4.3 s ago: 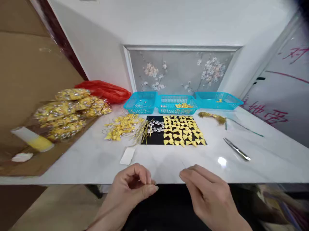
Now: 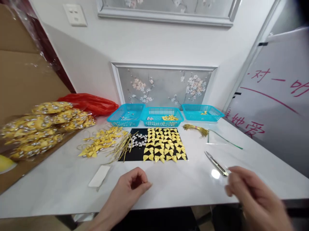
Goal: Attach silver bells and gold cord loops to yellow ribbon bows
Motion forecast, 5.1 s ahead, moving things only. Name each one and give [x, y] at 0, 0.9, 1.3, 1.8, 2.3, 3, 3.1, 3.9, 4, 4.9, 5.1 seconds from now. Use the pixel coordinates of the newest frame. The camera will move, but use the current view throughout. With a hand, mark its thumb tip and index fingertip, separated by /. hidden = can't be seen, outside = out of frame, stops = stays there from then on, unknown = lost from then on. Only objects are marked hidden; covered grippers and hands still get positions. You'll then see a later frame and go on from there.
yellow ribbon bow: [182, 156] [181, 157] [164, 175] [154, 181] [147, 180] [146, 176] [146, 177] [149, 187] [149, 187] [148, 190] [148, 190]
needle with thread: hidden hidden hidden hidden [154, 177] [146, 175] [148, 176] hidden hidden hidden hidden
left hand: [150, 182]/[145, 185] [148, 194]/[146, 198] [156, 177]/[158, 172] [150, 179]/[152, 180] [145, 183]/[144, 175] [144, 182]/[146, 171] [145, 181]/[144, 172] [145, 183]/[147, 185] [144, 183]/[146, 187] [141, 187]/[141, 185] [142, 187]/[142, 186]
right hand: [233, 179]/[231, 170] [187, 158]/[185, 160] [174, 172]/[170, 176] [155, 188]/[153, 194] [160, 183]/[155, 179] [152, 179]/[144, 182] [154, 180]/[146, 183] [157, 186]/[147, 188] [157, 187]/[145, 189] [155, 189]/[145, 195] [155, 190]/[144, 195]

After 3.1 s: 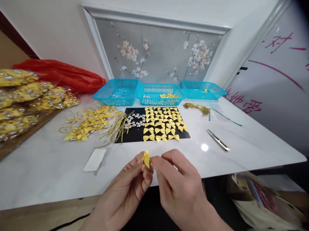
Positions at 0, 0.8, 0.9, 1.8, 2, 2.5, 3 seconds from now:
yellow ribbon bow: [146, 160] [149, 172] [148, 173] [147, 177] stops
left hand: [145, 163]/[144, 155] [148, 168]/[150, 170] [147, 168]/[150, 172] [144, 174]/[143, 170] [145, 174]/[144, 171] [146, 174]/[146, 172] [145, 173]/[147, 174]
right hand: [160, 164]/[149, 168] [162, 168]/[150, 173] [162, 170]/[149, 174] [159, 172]/[148, 180] [160, 173]/[148, 180] [161, 171]/[149, 179] [161, 172]/[149, 182]

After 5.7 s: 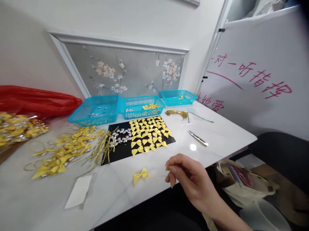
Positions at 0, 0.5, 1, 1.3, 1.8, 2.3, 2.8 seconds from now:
needle with thread: [164, 173] [163, 177] [169, 178] [161, 176] [159, 169] [160, 165] [151, 173]
right hand: [171, 165]/[167, 168] [170, 170]/[166, 175] [176, 169]/[172, 176] [165, 167]/[162, 174] [161, 161]/[159, 168] [164, 159]/[161, 165] [158, 170]/[150, 177]

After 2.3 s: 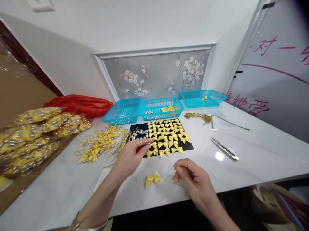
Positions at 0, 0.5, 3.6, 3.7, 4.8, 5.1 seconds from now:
yellow ribbon bow: [153, 180] [153, 180] [162, 191] [160, 192] [149, 190] [149, 191]
silver bell: hidden [153, 180] [158, 194] [156, 196] [147, 195] [147, 196]
needle with thread: [173, 171] [161, 178] [204, 198] [198, 197] [157, 194] [157, 195]
left hand: [151, 145]/[154, 143] [158, 184]/[155, 175] [158, 196]/[158, 197] [158, 198]/[158, 198] [148, 198]/[147, 193] [149, 199]/[149, 194]
right hand: [177, 166]/[174, 170] [169, 177]/[160, 182] [201, 189]/[194, 181] [170, 190]/[167, 195] [167, 199]/[155, 192] [168, 199]/[155, 193]

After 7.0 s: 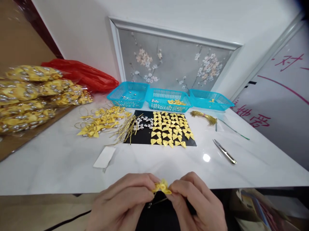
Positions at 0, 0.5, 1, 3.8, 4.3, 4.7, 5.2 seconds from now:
yellow ribbon bow: [162, 187] [163, 191] [158, 185] [161, 194] [161, 196] [162, 194] [166, 191]
silver bell: [150, 205] [154, 202] [158, 200] hidden hidden [158, 205] hidden
left hand: [141, 194]/[157, 204] [141, 195]/[155, 209] [152, 188]/[157, 186] [147, 193]/[162, 197] [146, 198]/[159, 206] [154, 191]/[167, 197] [162, 185]/[167, 199]
right hand: [174, 188]/[170, 198] [173, 187]/[169, 200] [177, 187]/[167, 192] [173, 190]/[165, 198] unknown

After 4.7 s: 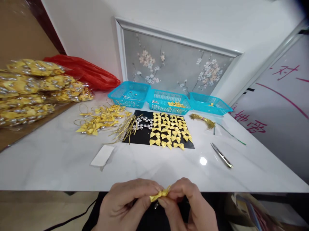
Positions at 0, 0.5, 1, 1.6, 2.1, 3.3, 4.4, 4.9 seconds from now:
yellow ribbon bow: [160, 194] [164, 191] [164, 191] [160, 194] [159, 187] [160, 180] [160, 177] [157, 177]
silver bell: [156, 205] hidden hidden [155, 202] [156, 201] [154, 186] [158, 191] [155, 182]
needle with thread: hidden hidden [159, 179] [211, 132] [230, 137] hidden [163, 155] [172, 148]
left hand: [152, 191]/[165, 197] [160, 185]/[164, 199] [161, 186]/[158, 196] [160, 185]/[153, 195] [161, 179]/[152, 187] [161, 174]/[153, 185] [160, 175]/[154, 185] [157, 175]/[152, 186]

